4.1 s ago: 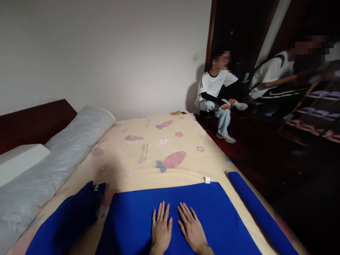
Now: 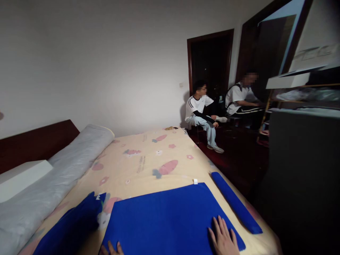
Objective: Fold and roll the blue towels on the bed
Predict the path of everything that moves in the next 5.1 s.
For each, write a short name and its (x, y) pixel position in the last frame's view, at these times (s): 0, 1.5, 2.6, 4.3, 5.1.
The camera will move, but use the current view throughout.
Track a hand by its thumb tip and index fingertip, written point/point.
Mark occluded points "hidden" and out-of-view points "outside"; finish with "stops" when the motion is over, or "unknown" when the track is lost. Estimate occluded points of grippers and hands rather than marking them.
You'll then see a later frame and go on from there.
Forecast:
left hand: (118, 239)/(110, 231) (134, 207)/(132, 199) (131, 223)/(130, 211) (161, 197)/(163, 194) (161, 190)/(159, 191)
right hand: (210, 231)/(213, 218) (191, 196)/(192, 188) (172, 215)/(170, 204) (158, 237)/(155, 231) unknown

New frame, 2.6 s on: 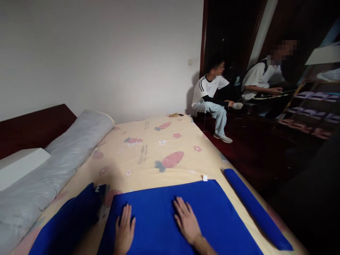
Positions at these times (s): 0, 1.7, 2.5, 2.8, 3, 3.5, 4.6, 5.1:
blue towel with white tag: (171, 217) (171, 217) (172, 214) (160, 211) (161, 230) outside (167, 235) (163, 175)
left hand: (133, 219)/(132, 206) (165, 193)/(167, 188) (166, 186)/(163, 186) (133, 176)/(133, 178) (111, 187)/(111, 187) outside/(61, 220) (83, 210)/(88, 201) (114, 173)/(116, 172)
right hand: (177, 215)/(175, 202) (162, 242)/(158, 234) unknown

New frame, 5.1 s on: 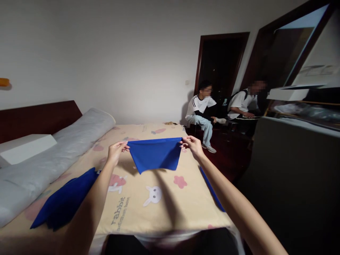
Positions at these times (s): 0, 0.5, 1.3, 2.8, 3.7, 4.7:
blue towel with white tag: (156, 154) (161, 189) (162, 192) stops
left hand: (128, 144)/(127, 146) (140, 213)/(135, 217) (139, 200)/(140, 202) (156, 208)/(155, 196) (148, 198)/(148, 188) (156, 177)/(157, 169)
right hand: (182, 138)/(183, 142) (187, 205)/(190, 205) (185, 202)/(186, 206) (167, 205)/(166, 195) (174, 193)/(176, 185) (159, 179)/(157, 173)

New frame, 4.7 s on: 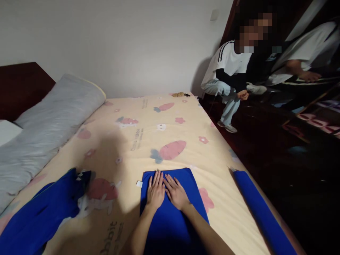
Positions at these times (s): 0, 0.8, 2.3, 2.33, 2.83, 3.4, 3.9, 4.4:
left hand: (161, 185)/(162, 172) (165, 184)/(164, 173) (167, 193)/(168, 181) (166, 193)/(167, 182) (166, 209)/(167, 196) (158, 224)/(161, 212) (153, 236)/(152, 220) (144, 243)/(144, 230)
right hand: (166, 189)/(163, 178) (168, 186)/(166, 174) (171, 195)/(168, 183) (172, 195)/(170, 183) (176, 209)/(174, 196) (184, 224)/(182, 209) (189, 237)/(190, 219) (196, 239)/(196, 220)

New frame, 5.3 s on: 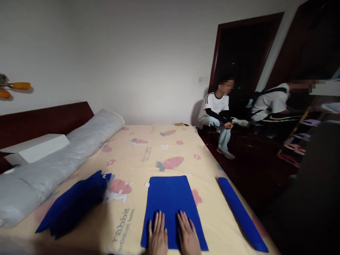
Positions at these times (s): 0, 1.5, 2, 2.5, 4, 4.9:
left hand: (164, 229)/(164, 214) (157, 185)/(156, 177) (166, 219)/(166, 207) (150, 219)/(152, 218) (144, 247)/(153, 235) (140, 249)/(144, 245)
right hand: (178, 228)/(176, 214) (181, 185)/(185, 177) (175, 220)/(171, 208) (201, 229)/(195, 222) (199, 248)/(191, 238) (211, 254)/outside

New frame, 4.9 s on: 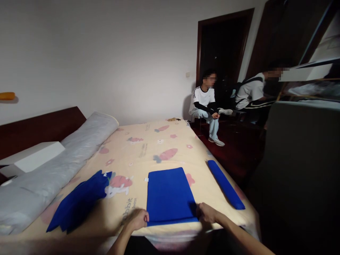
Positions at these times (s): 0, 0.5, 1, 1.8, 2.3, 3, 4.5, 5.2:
right hand: (204, 220)/(198, 222) (200, 215)/(199, 214) (199, 227)/(189, 213) (192, 215)/(191, 214) (190, 217)/(186, 217) unknown

